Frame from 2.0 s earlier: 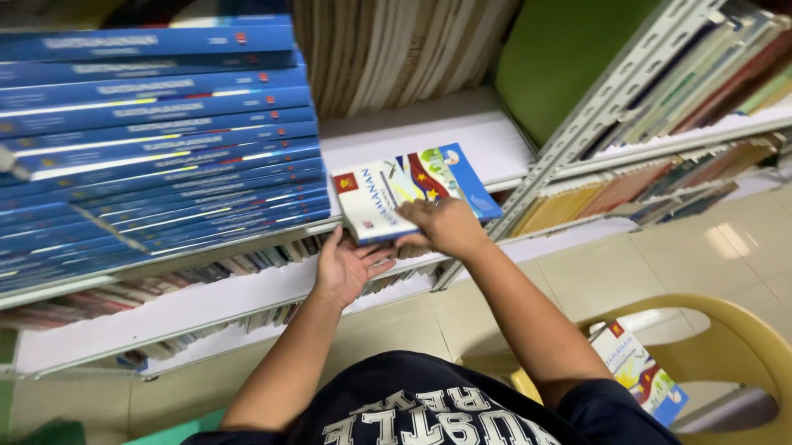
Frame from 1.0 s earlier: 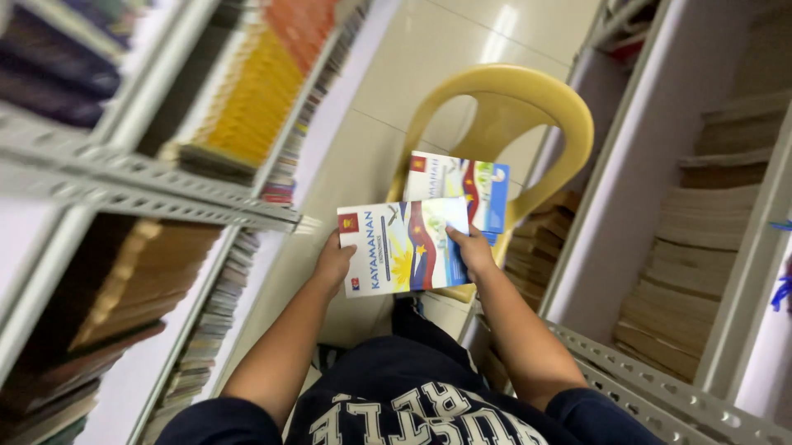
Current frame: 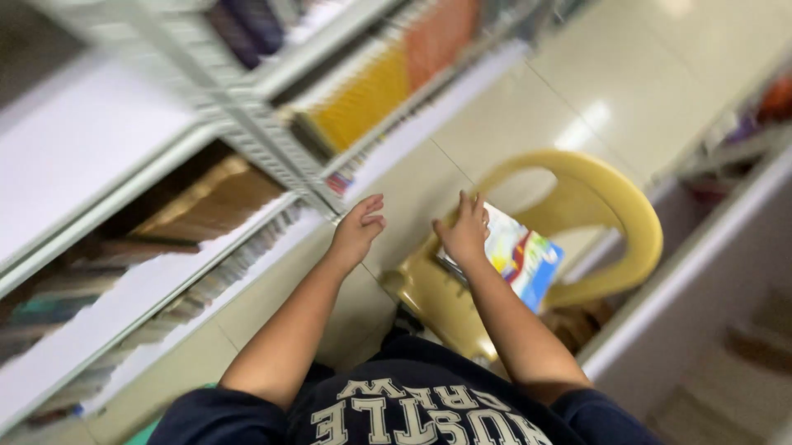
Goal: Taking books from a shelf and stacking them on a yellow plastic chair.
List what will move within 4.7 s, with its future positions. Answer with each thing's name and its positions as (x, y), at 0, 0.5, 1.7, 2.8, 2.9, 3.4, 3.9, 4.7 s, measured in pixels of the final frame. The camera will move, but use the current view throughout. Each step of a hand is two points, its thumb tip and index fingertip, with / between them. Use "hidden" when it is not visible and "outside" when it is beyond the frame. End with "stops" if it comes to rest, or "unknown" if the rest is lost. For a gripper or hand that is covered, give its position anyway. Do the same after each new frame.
white and blue Kayamanan textbook: hidden hidden outside (440, 270) (468, 269) (505, 247) stops
left hand: (383, 222)/(380, 198) outside outside (402, 268)/(404, 254) (427, 267)/(433, 250) (469, 244)/(469, 216) (326, 249)/(311, 217) outside
right hand: (437, 223)/(468, 191) outside outside (495, 289)/(502, 279) (523, 286)/(530, 282) (552, 273)/(584, 259) (365, 244)/(373, 203) unknown

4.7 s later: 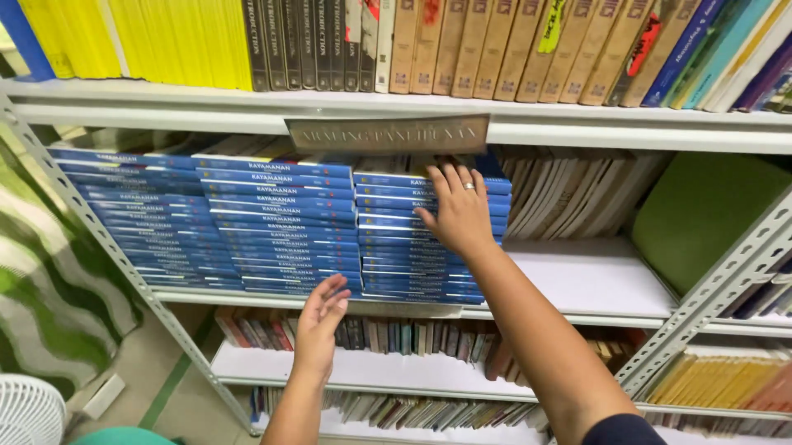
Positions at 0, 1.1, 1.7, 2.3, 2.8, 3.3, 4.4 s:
white and blue Kayamanan textbook: (431, 173) (537, 365) outside outside outside stops
white and blue Kayamanan textbook: hidden (435, 182) (435, 182) (435, 182) (435, 182) (435, 182) (441, 227)
left hand: (345, 302)/(338, 276) (475, 351)/(481, 335) outside outside outside (486, 325)/(468, 292) (369, 231)/(392, 228)
right hand: (418, 209)/(432, 163) (592, 389)/(618, 381) outside outside outside (536, 311)/(551, 276) (445, 272)/(444, 258)

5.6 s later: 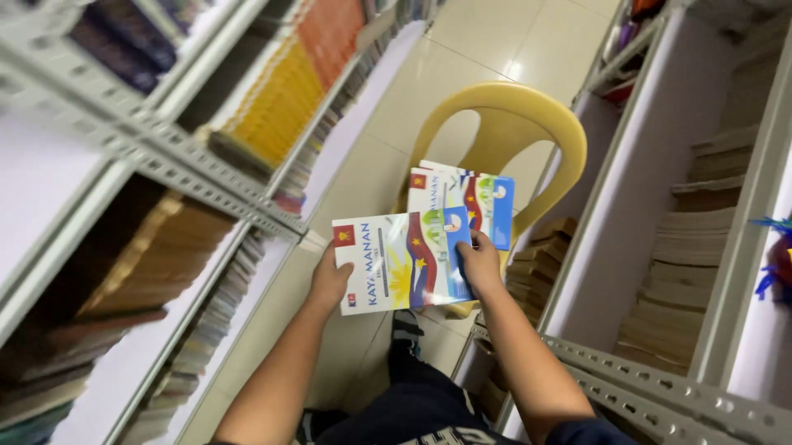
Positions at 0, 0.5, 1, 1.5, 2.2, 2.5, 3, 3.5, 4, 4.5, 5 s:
white and blue Kayamanan textbook: (403, 261) (456, 217) (456, 198) (456, 198) (456, 198) (456, 198) (456, 198) (456, 198) (456, 198) hidden hidden
white and blue Kayamanan textbook: hidden hidden hidden outside outside outside outside (330, 286) (444, 221) (445, 200) (445, 200)
left hand: (350, 264)/(341, 237) (407, 218)/(398, 176) (307, 259)/(286, 220) outside outside outside outside (269, 291)/(264, 276) (401, 219)/(401, 202) (358, 218)/(343, 191) outside
right hand: (457, 242)/(461, 231) (508, 220)/(518, 203) (352, 243)/(345, 210) outside outside outside outside/(25, 388) (379, 262)/(383, 245) (493, 215)/(505, 202) (409, 204)/(420, 172) outside

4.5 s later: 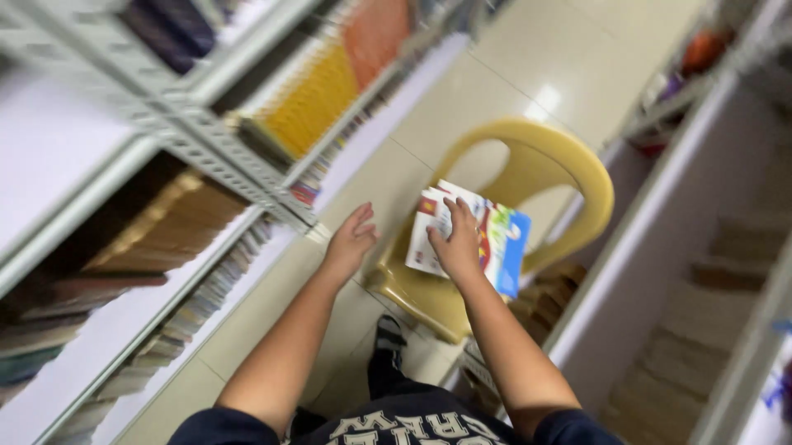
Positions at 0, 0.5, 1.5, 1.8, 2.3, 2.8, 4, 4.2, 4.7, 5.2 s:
white and blue Kayamanan textbook: outside outside outside outside (207, 364) (434, 268) hidden hidden hidden hidden
left hand: (376, 234)/(366, 203) outside outside outside (103, 377)/(122, 353) (388, 260)/(386, 234) outside outside outside outside
right hand: (430, 230)/(448, 200) outside outside outside (260, 331)/(266, 317) (492, 263)/(494, 259) outside outside outside outside

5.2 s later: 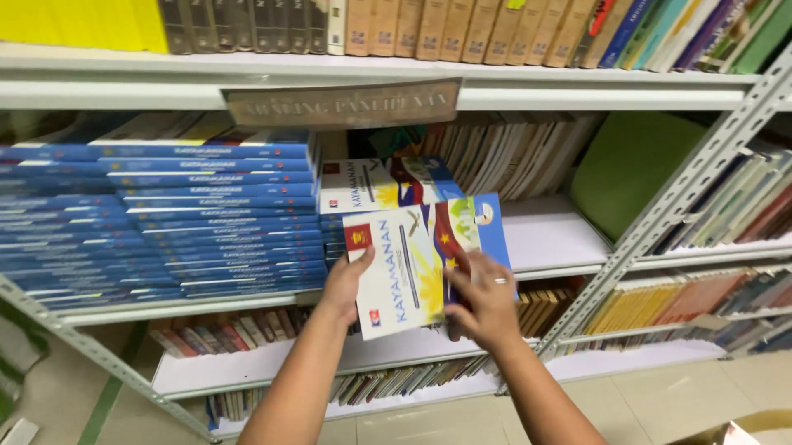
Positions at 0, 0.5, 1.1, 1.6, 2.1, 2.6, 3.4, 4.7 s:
white and blue Kayamanan textbook: (428, 265) (541, 348) outside outside outside stops
white and blue Kayamanan textbook: (390, 183) (390, 183) (390, 183) (390, 183) (390, 183) (390, 183) (404, 221) outside
left hand: (372, 250)/(378, 246) (495, 313)/(497, 314) (695, 433)/(693, 425) outside (615, 352)/(591, 324) (379, 322)/(368, 297) (296, 242)/(340, 246) (642, 404)/(633, 397)
right hand: (443, 308)/(449, 269) (603, 350)/(595, 343) outside outside (635, 365)/(646, 341) (413, 263)/(428, 223) (408, 268)/(407, 250) outside

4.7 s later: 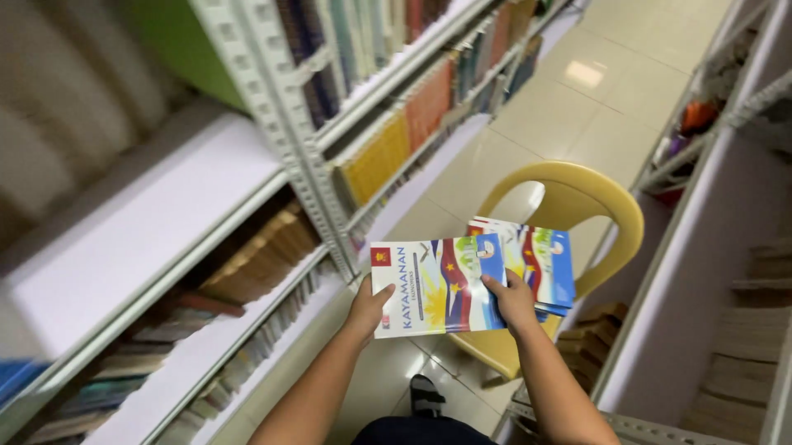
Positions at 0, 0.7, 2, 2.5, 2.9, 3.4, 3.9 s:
white and blue Kayamanan textbook: (439, 286) (518, 261) hidden (518, 239) stops
white and blue Kayamanan textbook: hidden hidden outside outside outside (428, 308) (534, 245)
left hand: (391, 282)/(388, 272) (423, 258)/(413, 240) outside outside (88, 424)/(112, 389) (372, 302)/(361, 284) (464, 261)/(455, 234)
right hand: (484, 275)/(486, 270) (511, 249)/(559, 222) outside outside (231, 352)/(266, 303) (479, 287)/(494, 273) (554, 276)/(588, 254)

